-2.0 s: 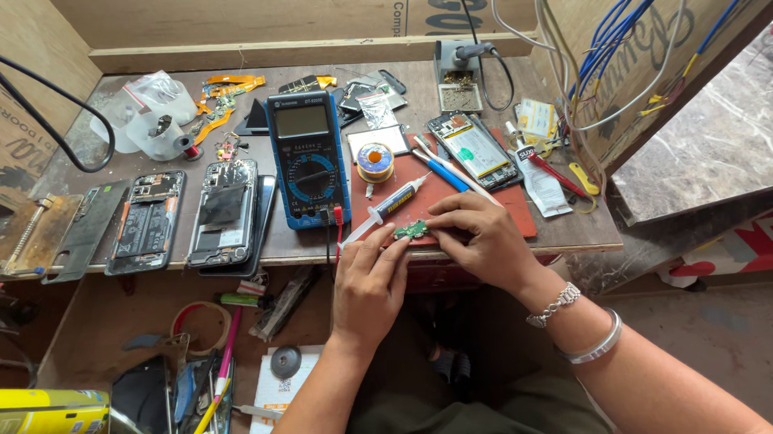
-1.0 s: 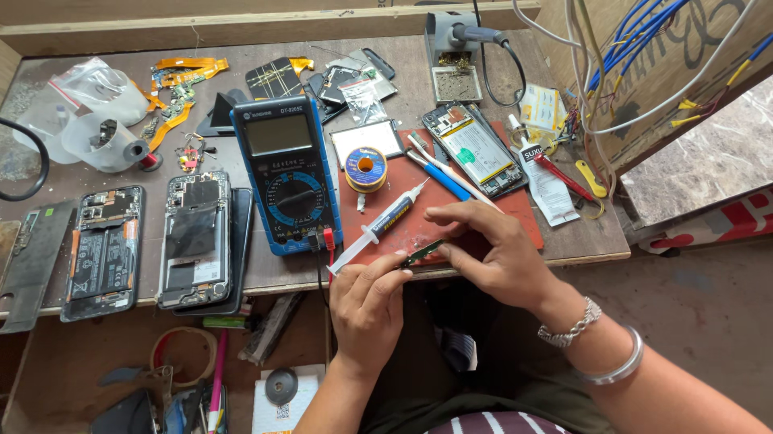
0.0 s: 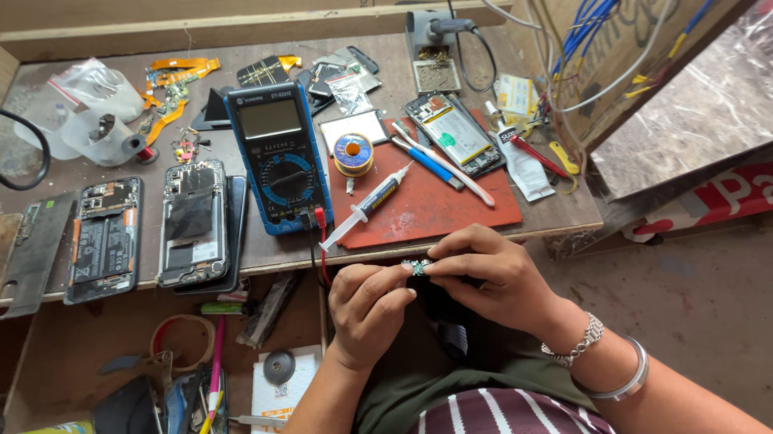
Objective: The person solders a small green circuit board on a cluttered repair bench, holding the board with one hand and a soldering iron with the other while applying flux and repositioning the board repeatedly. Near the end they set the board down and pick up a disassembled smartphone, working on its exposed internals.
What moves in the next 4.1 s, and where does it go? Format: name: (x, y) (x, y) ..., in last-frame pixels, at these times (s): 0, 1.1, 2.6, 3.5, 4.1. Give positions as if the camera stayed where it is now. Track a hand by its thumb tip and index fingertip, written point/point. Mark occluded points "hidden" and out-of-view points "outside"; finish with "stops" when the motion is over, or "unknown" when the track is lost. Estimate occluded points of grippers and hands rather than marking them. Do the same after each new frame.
small green circuit board: (417, 266) (442, 268) hidden outside hidden
left hand: (409, 278)/(407, 291) (425, 274)/(429, 276) (460, 262)/(460, 261) (466, 127)/(431, 74) (452, 132)/(421, 66)
right hand: (440, 282)/(431, 268) (460, 276)/(459, 258) unknown

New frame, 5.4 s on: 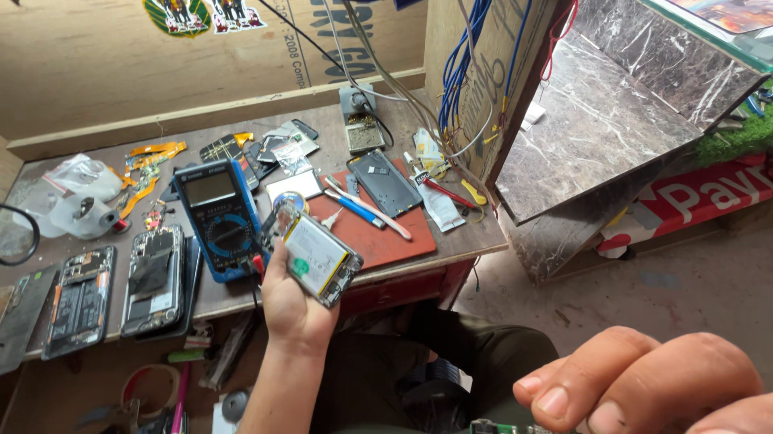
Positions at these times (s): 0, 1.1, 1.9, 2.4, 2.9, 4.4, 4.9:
small green circuit board: (498, 428) hidden hidden hidden hidden (392, 367) (389, 370)
opened smartphone with white battery: (315, 256) (374, 342) (374, 358) (360, 347) (353, 344) stops
left hand: (276, 236)/(297, 214) (372, 365)/(385, 309) (369, 380)/(385, 328) (341, 351)/(367, 316) (296, 342)/(357, 309) (341, 347)/(351, 313) (342, 347)/(358, 316)
right hand: outside/(682, 424) outside outside outside outside (387, 408)/(388, 395) (382, 404)/(385, 390)

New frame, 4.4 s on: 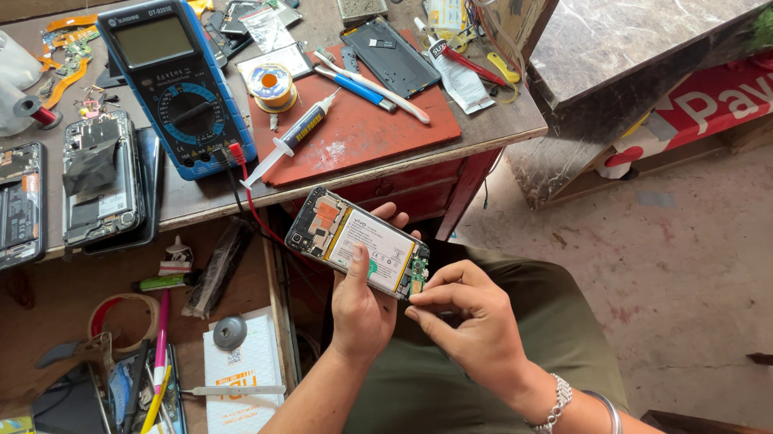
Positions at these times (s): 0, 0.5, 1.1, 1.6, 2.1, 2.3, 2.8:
small green circuit board: (418, 269) (415, 271) (420, 285) (434, 286) (437, 294) (438, 298) (444, 301)
opened smartphone with white battery: (358, 244) (360, 244) (373, 251) (389, 248) (403, 256) stops
left hand: (356, 244)/(365, 206) (357, 245)/(373, 210) (381, 260)/(395, 219) (424, 298)/(425, 231) (416, 303)/(438, 243) (419, 307)/(441, 244) (426, 312)/(440, 244)
right hand: (414, 314)/(416, 300) (409, 310)/(412, 294) (435, 307)/(440, 289) (440, 300)/(442, 285) (449, 301)/(465, 271) (451, 306)/(461, 275) (452, 309)/(466, 276)

